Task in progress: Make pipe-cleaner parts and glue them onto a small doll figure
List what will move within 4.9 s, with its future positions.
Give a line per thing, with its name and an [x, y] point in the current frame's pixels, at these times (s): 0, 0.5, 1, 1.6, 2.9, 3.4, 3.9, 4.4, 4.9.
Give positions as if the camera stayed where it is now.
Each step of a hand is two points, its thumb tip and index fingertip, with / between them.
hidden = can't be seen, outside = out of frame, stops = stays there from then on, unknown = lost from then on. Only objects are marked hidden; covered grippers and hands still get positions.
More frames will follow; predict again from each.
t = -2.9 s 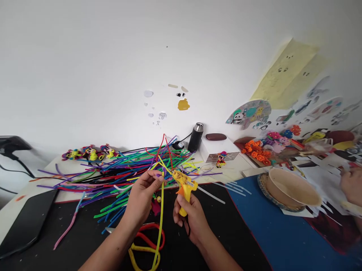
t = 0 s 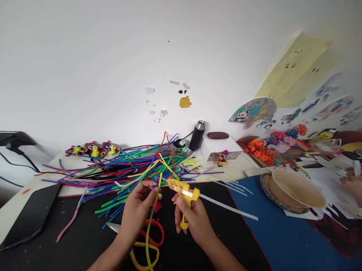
long yellow pipe cleaner: [149, 224] [146, 228] [145, 228] stops
left hand: [161, 187]/[156, 186] [159, 189]/[156, 188] [158, 190]/[155, 189] stops
right hand: [178, 195]/[172, 200] [175, 193]/[174, 207] [175, 192]/[175, 208] [174, 194]/[176, 212] [173, 198]/[174, 213] [173, 198]/[175, 215] [174, 198]/[176, 214] [176, 195]/[176, 209] [175, 195]/[175, 208]

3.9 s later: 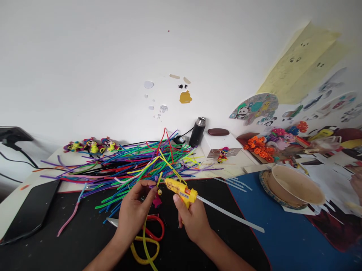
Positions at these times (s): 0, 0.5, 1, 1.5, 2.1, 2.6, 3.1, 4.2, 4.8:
yellow hot glue gun: [182, 190] [184, 189] [183, 189] [183, 191] [183, 190] [182, 190] [180, 194] [178, 195] [200, 194]
right hand: [174, 194]/[175, 210] [176, 191]/[176, 205] [175, 191]/[175, 204] [175, 194]/[174, 206] [174, 192]/[174, 205] [173, 192]/[172, 205] [172, 196]/[171, 206] [169, 199]/[170, 212] [200, 188]/[192, 199]

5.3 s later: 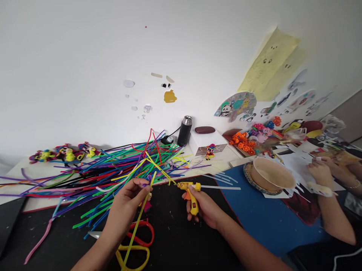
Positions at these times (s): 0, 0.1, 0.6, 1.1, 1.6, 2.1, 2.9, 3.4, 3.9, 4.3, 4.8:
long yellow pipe cleaner: [137, 223] [138, 222] [146, 221] [149, 224] [153, 223] [167, 224] [175, 228] [176, 229] stops
left hand: [152, 185]/[148, 185] [153, 184]/[149, 184] [156, 184]/[152, 182] [153, 188]/[148, 187] [148, 189]/[145, 187] [143, 187]/[143, 185] [139, 187]/[142, 187] [139, 190]/[141, 189] [140, 192]/[142, 192] [141, 192]/[143, 193] [137, 190]/[141, 194]
right hand: [189, 183]/[183, 196] [190, 184]/[185, 198] [184, 197]/[186, 208] [150, 197]/[138, 216] [150, 197]/[145, 212] [150, 204]/[151, 216] [155, 204]/[157, 217] stops

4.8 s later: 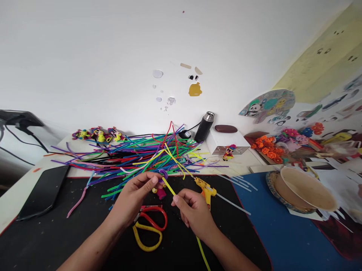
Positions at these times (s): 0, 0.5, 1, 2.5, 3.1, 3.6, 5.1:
long yellow pipe cleaner: [191, 224] [191, 224] [191, 225] [198, 233] [198, 233] [198, 234] [192, 233]
small purple pipe-cleaner coil: [163, 174] [162, 176] [163, 176] [166, 194] [162, 193] [163, 192] [169, 191]
left hand: [158, 178]/[160, 182] [163, 177]/[160, 183] [165, 178]/[161, 180] [168, 196]/[168, 189] [166, 195]/[163, 193] [167, 193]/[164, 193] [171, 192]/[171, 188]

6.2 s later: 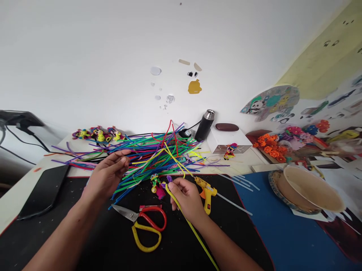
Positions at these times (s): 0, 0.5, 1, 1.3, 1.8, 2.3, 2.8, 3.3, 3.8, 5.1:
long yellow pipe cleaner: [191, 226] [192, 204] [196, 211] [196, 212] [194, 211] [191, 214] [188, 215] [189, 216] stops
small purple pipe-cleaner coil: [169, 179] [182, 157] [184, 160] [183, 160] [177, 165] [174, 165] [171, 164] [170, 165] stops
right hand: [169, 182]/[171, 193] [183, 157]/[181, 168] [183, 161]/[182, 170] [183, 162]/[181, 170] [180, 163]/[179, 172] [174, 168]/[173, 176] [170, 172]/[169, 177] [169, 172]/[168, 178] [169, 173]/[167, 178] [172, 169]/[171, 178]

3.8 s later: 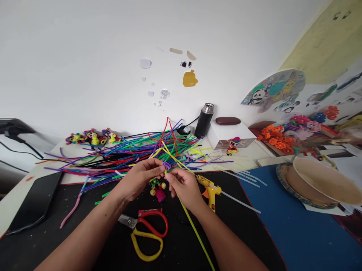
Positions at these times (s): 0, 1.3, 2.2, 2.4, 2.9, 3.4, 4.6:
long yellow pipe cleaner: [191, 221] [191, 223] [192, 222] [193, 220] [192, 220] [188, 222] [185, 226]
small purple pipe-cleaner coil: [167, 166] [168, 167] [172, 164] [175, 163] [174, 164] [168, 168] [164, 172]
left hand: [167, 167]/[166, 168] [168, 172]/[164, 169] [158, 158]/[155, 165] [119, 138]/[112, 147] [155, 157]/[150, 162] [166, 167]/[164, 174] [166, 176]/[163, 172]
right hand: [166, 174]/[165, 180] [170, 170]/[170, 179] [172, 168]/[172, 177] [176, 165]/[175, 174] [174, 167]/[173, 176] [169, 172]/[167, 179] [165, 176]/[164, 180]

